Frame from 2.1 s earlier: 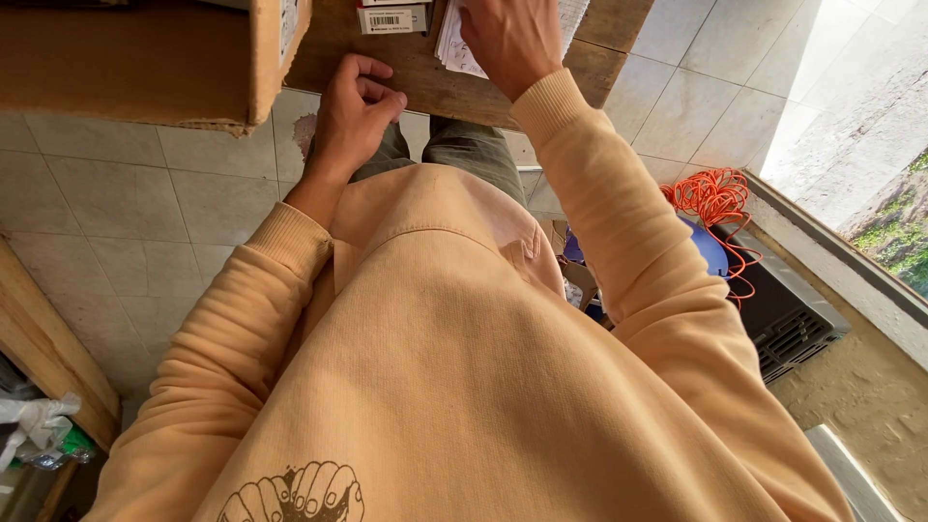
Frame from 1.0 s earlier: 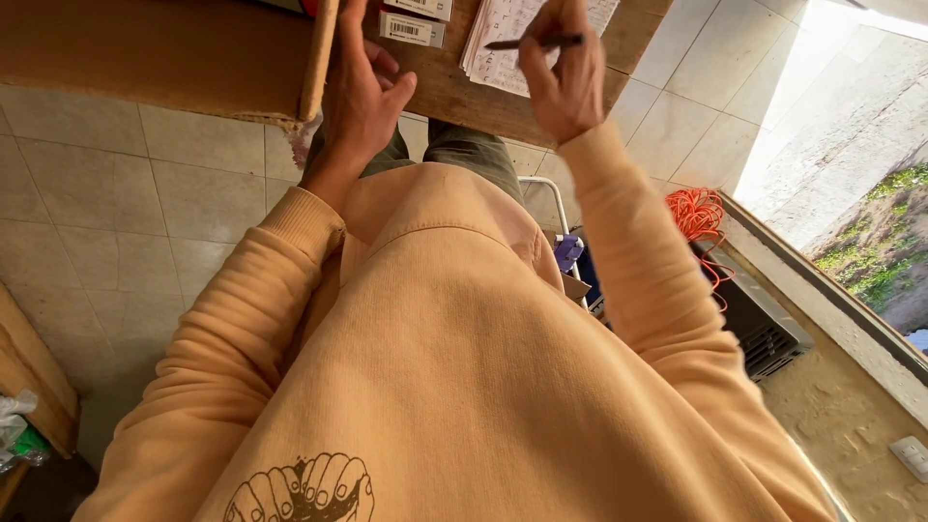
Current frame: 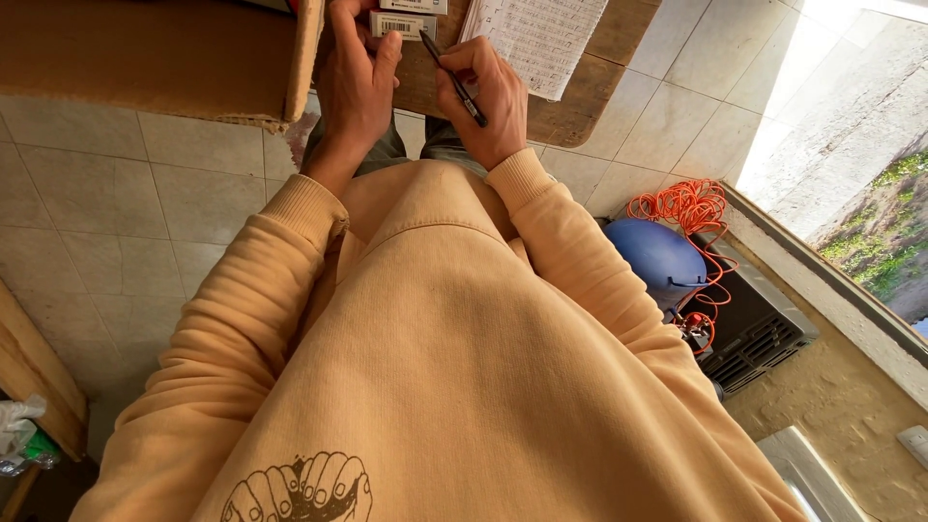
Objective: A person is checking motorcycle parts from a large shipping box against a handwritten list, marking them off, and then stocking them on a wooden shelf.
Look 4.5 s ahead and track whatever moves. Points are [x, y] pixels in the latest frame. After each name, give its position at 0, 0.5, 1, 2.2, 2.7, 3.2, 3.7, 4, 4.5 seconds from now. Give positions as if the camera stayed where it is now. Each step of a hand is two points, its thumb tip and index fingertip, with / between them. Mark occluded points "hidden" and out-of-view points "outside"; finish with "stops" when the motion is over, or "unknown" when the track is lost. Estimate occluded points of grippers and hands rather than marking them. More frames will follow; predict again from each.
black pen: [452, 77] [462, 74] [458, 60] [547, 106] [576, 99] [562, 109] [566, 20] outside [577, 94]
spiral notebook with handwritten list: [534, 32] [534, 32] [534, 32] [565, 36] [578, 26] [564, 15] outside [551, 5] [551, 5]
left hand: [391, 27]/[377, 11] [390, 28]/[375, 10] [390, 27]/[376, 9] [462, 103]/[471, 67] [508, 88]/[491, 23] [515, 78]/[489, 5] [504, 67]/[491, 8] [466, 83]/[464, 19] [513, 82]/[493, 10]
right hand: [443, 76]/[447, 73] [455, 68]/[459, 68] [448, 54]/[453, 56] [542, 88]/[545, 70] [566, 86]/[570, 65] [551, 93]/[552, 74] outside outside [552, 82]/[572, 61]

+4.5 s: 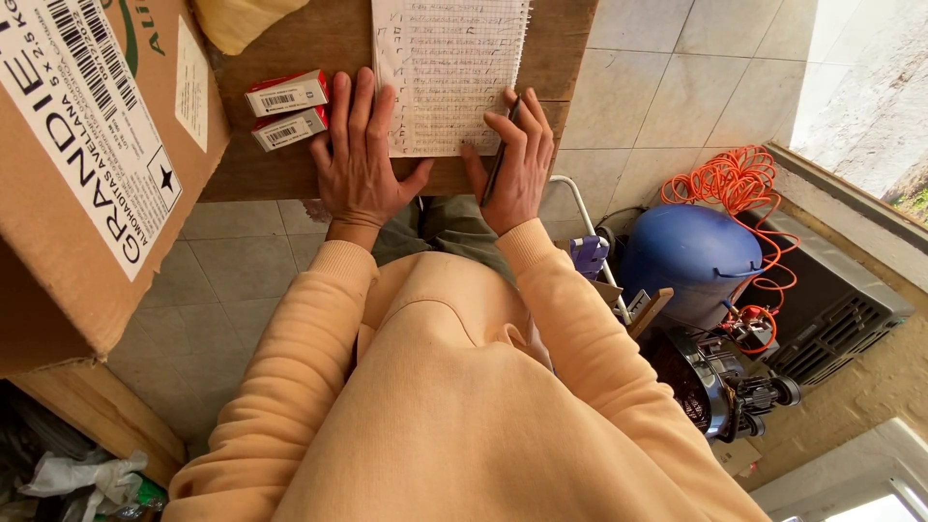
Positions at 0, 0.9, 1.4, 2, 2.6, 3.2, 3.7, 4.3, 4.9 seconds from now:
black pen: [499, 152] [502, 157] [450, 133] [437, 108] [419, 70] [446, 83] [420, 68] [420, 69] [422, 77]
spiral notebook with handwritten list: [450, 70] [450, 70] [450, 70] [449, 40] stops
left hand: [433, 150]/[389, 89] [415, 148]/[385, 92] [426, 138]/[396, 92] [439, 141]/[401, 87] [432, 143]/[404, 100] [431, 147]/[405, 92] [436, 151]/[402, 101] stops
right hand: [468, 146]/[486, 119] [473, 155]/[482, 119] [435, 126]/[449, 91] [420, 85]/[430, 66] [387, 38]/[396, 39] [415, 52]/[423, 52] [389, 40]/[394, 40] [389, 38]/[396, 40] [395, 47]/[400, 40]

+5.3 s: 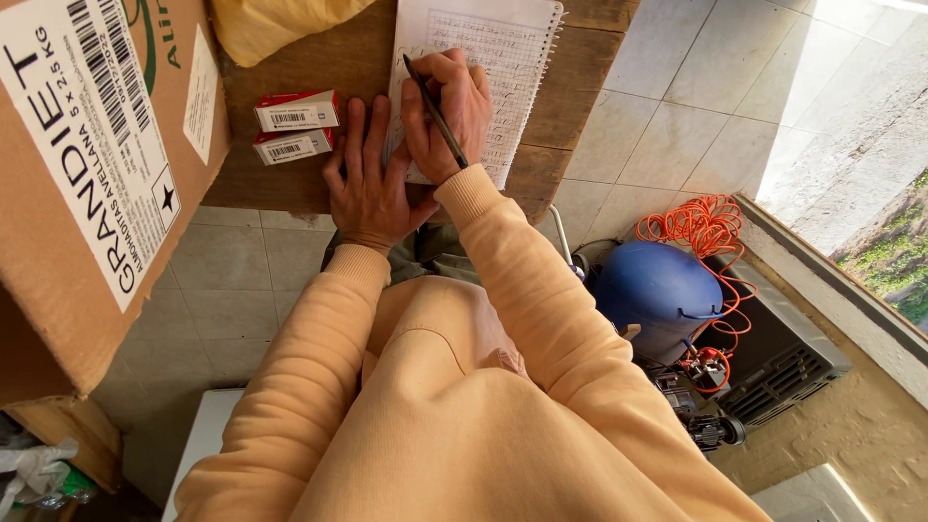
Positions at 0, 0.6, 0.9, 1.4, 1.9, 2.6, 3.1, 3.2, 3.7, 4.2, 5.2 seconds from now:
black pen: [435, 112] [438, 178] [436, 176] [438, 168] [448, 104] [469, 115] [461, 65] [461, 65] [461, 65] hidden hidden
pair of small red and white barcode boxes: [296, 128] [296, 128] [296, 128] [296, 128] [296, 128] [296, 128] [296, 128] [296, 128] [299, 308] outside outside
left hand: [445, 189]/[410, 130] [420, 164]/[414, 126] [418, 165]/[414, 126] [419, 164]/[413, 128] [445, 189]/[414, 133] [440, 182]/[420, 128] [388, 250]/[378, 213] [374, 257]/[365, 221] [323, 334]/[228, 277] outside outside
right hand: [413, 87]/[418, 78] [425, 160]/[429, 143] [421, 159]/[427, 143] [422, 147]/[427, 136] [417, 79]/[428, 82] [445, 105]/[452, 85] [334, 170]/[338, 75] [318, 170]/[302, 67] [347, 290]/[280, 251] outside outside

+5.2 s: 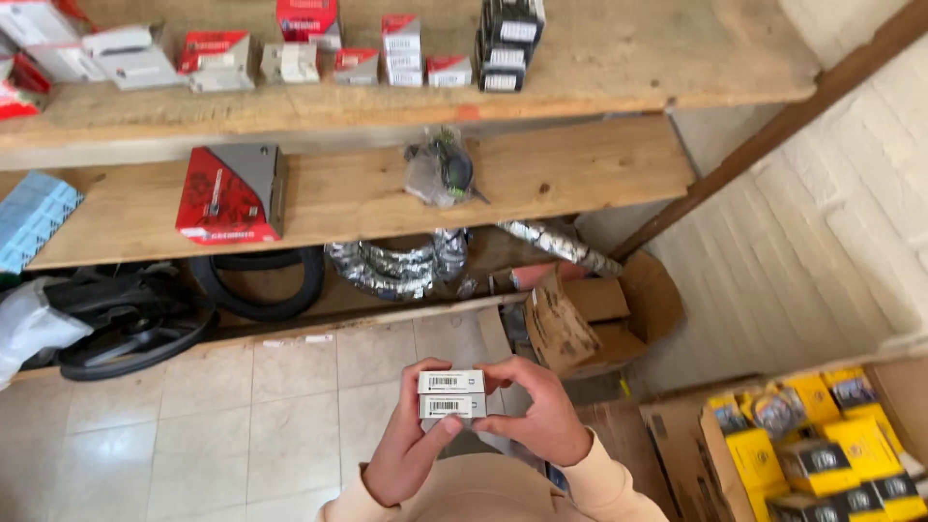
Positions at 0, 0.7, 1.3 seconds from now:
pair of small red and white barcode boxes: [452, 394] [383, 215] [454, 102]
left hand: [456, 415]/[449, 369] [384, 241]/[396, 224] [453, 147]/[449, 104]
right hand: [472, 422]/[478, 371] [407, 256]/[419, 221] [471, 139]/[480, 110]

